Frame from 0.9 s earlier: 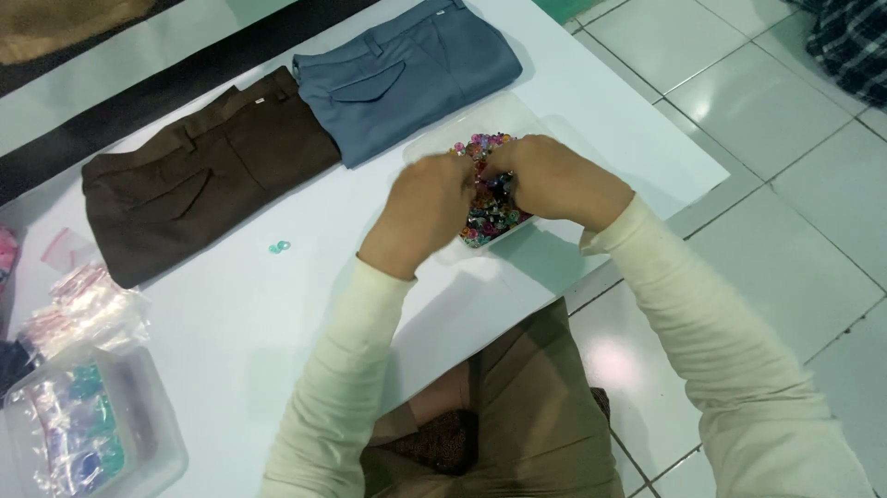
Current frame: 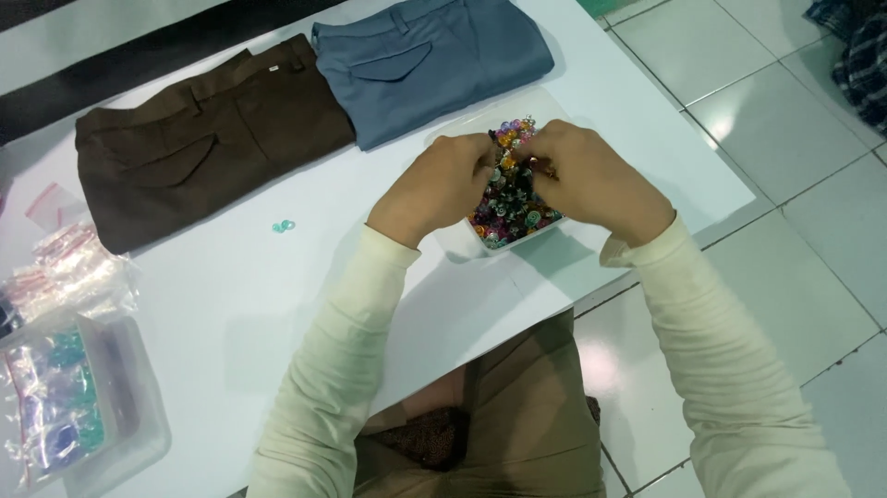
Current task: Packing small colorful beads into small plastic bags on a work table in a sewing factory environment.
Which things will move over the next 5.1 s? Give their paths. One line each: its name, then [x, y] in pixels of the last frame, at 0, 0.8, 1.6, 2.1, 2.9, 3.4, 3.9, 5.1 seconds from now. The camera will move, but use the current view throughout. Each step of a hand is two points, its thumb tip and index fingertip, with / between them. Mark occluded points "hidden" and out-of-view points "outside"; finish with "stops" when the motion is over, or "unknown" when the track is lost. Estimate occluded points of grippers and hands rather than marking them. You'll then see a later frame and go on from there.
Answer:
left hand: [483, 171]/[489, 167] [463, 186]/[469, 188] [454, 172]/[463, 174] [455, 188]/[462, 193] [458, 179]/[468, 179] [462, 169]/[470, 160] [469, 159]/[475, 147] [267, 251]/[266, 245]
right hand: [537, 180]/[519, 156] [505, 183]/[487, 172] [458, 214]/[471, 192] [487, 207]/[490, 192] [495, 198]/[489, 190] [465, 205]/[468, 199] [496, 167]/[483, 152] [272, 238]/[272, 241]

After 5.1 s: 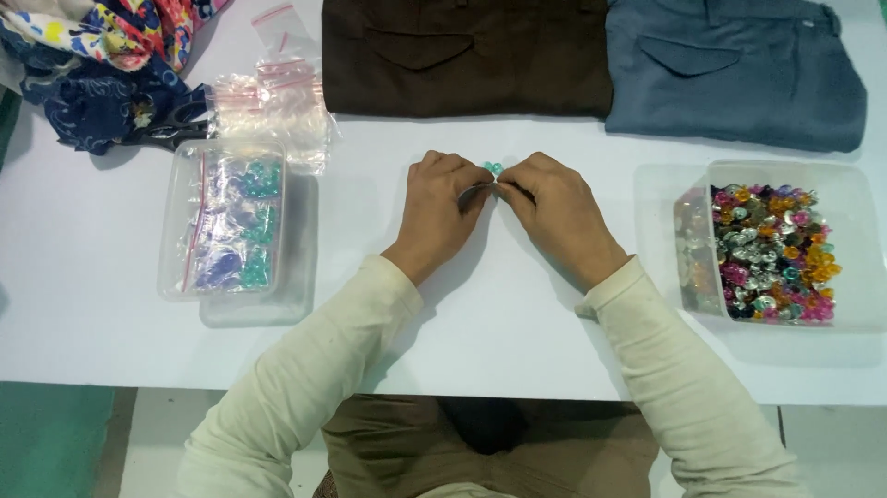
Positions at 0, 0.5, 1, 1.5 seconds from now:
right hand: [506, 184]/[500, 185] [524, 186]/[511, 178] [507, 187]/[499, 175] [518, 179]/[508, 176]

